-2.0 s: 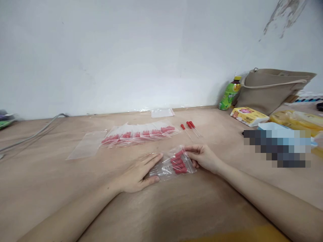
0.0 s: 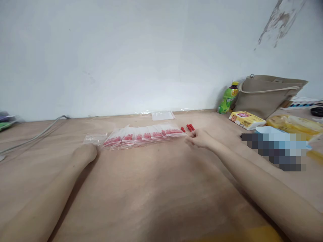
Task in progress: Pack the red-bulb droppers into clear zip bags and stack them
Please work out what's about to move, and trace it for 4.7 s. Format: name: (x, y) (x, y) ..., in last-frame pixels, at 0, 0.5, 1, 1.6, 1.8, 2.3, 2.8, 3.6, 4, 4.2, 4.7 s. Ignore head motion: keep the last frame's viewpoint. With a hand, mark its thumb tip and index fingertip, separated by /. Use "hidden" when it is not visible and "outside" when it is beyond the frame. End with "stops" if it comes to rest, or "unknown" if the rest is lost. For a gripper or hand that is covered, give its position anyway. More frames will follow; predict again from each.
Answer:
clear zip bag: hidden (141, 135) (168, 165) (168, 166) (168, 164) (166, 166) (166, 164) (168, 162) (170, 159) (170, 160) (173, 160)
red-bulb dropper: (184, 130) (183, 132) (198, 132) (190, 146) (185, 155) (178, 166) (177, 162) (179, 165) (177, 163) (174, 169) (174, 169)
right hand: (185, 140)/(190, 142) (188, 138)/(187, 135) (194, 139)/(194, 127) (187, 146)/(193, 141) (185, 158)/(189, 153) (177, 169)/(178, 169) (180, 165)/(181, 161) (182, 164)/(182, 165) (184, 159)/(187, 160) (184, 159)/(187, 158) (191, 131)/(192, 131)

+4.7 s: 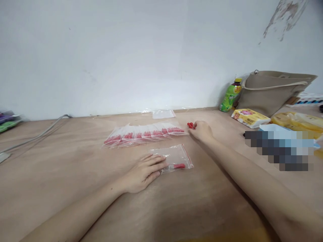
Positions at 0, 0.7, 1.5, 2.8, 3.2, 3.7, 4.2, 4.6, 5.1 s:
red-bulb dropper: (192, 127) (200, 139) (190, 150) (173, 165) stops
red-bulb dropper: hidden hidden hidden hidden (194, 130) (198, 137) (193, 148) (183, 157) (172, 162)
left hand: (159, 172)/(170, 165) (159, 172)/(169, 163) (158, 172)/(167, 158) (159, 172)/(164, 160) (159, 172)/(163, 164) (160, 174)/(166, 162) stops
right hand: (192, 129)/(193, 129) (196, 138)/(205, 125) (191, 148)/(193, 147) (200, 135)/(201, 135) (193, 131)/(196, 134) (195, 134)/(201, 129) (193, 144)/(197, 141) (185, 158)/(185, 155) (191, 143)/(191, 141)

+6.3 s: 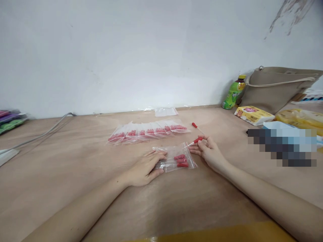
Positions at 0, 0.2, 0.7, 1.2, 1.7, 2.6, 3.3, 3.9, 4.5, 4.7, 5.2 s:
clear zip bag: (175, 157) (175, 158) (175, 158) (176, 157) (175, 158) (175, 158) (176, 159) (165, 158) (158, 157) (159, 157) (161, 152)
red-bulb dropper: (194, 143) (187, 149) (175, 154) (175, 155) (175, 155) (175, 155) (175, 155) hidden hidden hidden hidden
red-bulb dropper: (197, 128) (197, 128) (197, 128) (196, 127) (206, 133) (178, 152) (174, 153) hidden hidden hidden hidden
left hand: (163, 170)/(168, 160) (163, 170)/(168, 155) (163, 170)/(169, 153) (164, 171)/(170, 156) (163, 171)/(169, 158) (163, 170)/(170, 154) (161, 170)/(170, 158) (153, 156)/(158, 149) (150, 173)/(153, 171) (150, 171)/(153, 169) (166, 165)/(167, 165)
right hand: (196, 139)/(199, 137) (191, 148)/(192, 146) (183, 152)/(187, 154) (193, 129)/(198, 125) (204, 128)/(210, 123) (185, 150)/(184, 150) (183, 146)/(184, 142) (181, 162)/(175, 162) (175, 163)/(174, 164) (175, 162)/(174, 164) (170, 163)/(171, 164)

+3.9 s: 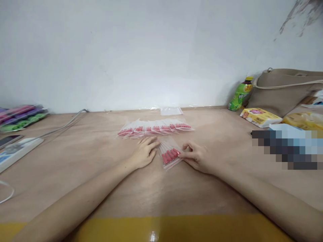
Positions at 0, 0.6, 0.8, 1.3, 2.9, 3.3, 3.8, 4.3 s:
clear zip bag of droppers: (180, 124) (180, 124) (180, 124) (180, 124) (180, 124) (180, 124) (174, 128) (172, 134)
clear zip bag: (169, 152) (162, 150) (163, 150) (165, 146) (196, 145) (208, 132) (213, 133) (213, 133)
clear zip bag of droppers: hidden hidden hidden hidden hidden hidden (158, 127) (144, 130)
row of filled zip bags: (149, 128) (149, 128) (149, 128) (149, 128) (147, 129) (145, 129) (129, 130) (117, 132)
left hand: (157, 150)/(162, 144) (155, 165)/(157, 163) (155, 163)/(158, 162) (170, 158)/(171, 159) (164, 139)/(163, 128) (178, 136)/(173, 126) (156, 134)/(157, 128) (162, 146)/(163, 139)
right hand: (184, 157)/(178, 157) (178, 157)/(177, 159) (178, 157)/(177, 159) (173, 157)/(174, 159) (203, 154)/(201, 158) (206, 141)/(209, 137) (176, 134)/(171, 131) (182, 142)/(180, 141)

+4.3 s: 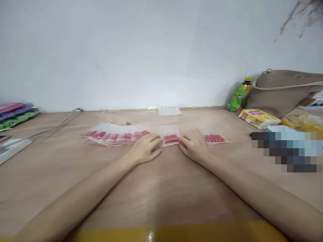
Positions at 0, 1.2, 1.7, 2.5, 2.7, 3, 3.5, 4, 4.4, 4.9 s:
clear zip bag of droppers: (170, 135) (168, 133) (170, 134) (172, 136) (185, 130) (208, 130) stops
clear zip bag of droppers: (141, 132) (141, 132) (141, 132) (141, 132) (140, 131) (141, 131) (165, 132) (168, 133) stops
left hand: (160, 148)/(161, 140) (178, 143)/(175, 144) (172, 141)/(167, 145) (169, 147)/(166, 143) (159, 140)/(156, 128) (147, 137)/(146, 133) (167, 144)/(169, 139) (164, 144)/(163, 143) (172, 142)/(174, 141) (177, 140)/(175, 143)
right hand: (181, 144)/(179, 143) (181, 141)/(181, 143) (185, 140)/(184, 142) (183, 141)/(177, 139) (197, 132)/(190, 131) (221, 135)/(215, 133) (184, 144)/(181, 142) (180, 139)/(180, 141) stops

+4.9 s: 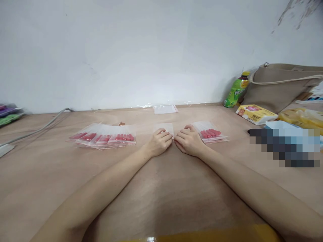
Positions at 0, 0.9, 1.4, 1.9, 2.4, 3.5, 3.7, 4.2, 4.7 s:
clear zip bag of droppers: (164, 131) (164, 133) (181, 128) (205, 129) stops
clear zip bag of droppers: (124, 134) (124, 134) (120, 135) (148, 135) (160, 134) (161, 132) (160, 132) (161, 133) (163, 135)
left hand: (173, 139)/(172, 142) (154, 139)/(152, 144) (142, 149)/(144, 134) (152, 147)/(156, 138) (157, 146)/(160, 136) (168, 141)/(168, 144) (168, 141)/(167, 144) (153, 140)/(154, 142) (155, 142)/(154, 146)
right hand: (176, 139)/(177, 141) (178, 139)/(176, 140) (194, 129)/(188, 129) (205, 142)/(203, 136) (175, 143)/(169, 140) (171, 140)/(172, 142) (172, 139)/(172, 142) (176, 138)/(176, 139) (175, 143)/(173, 137)

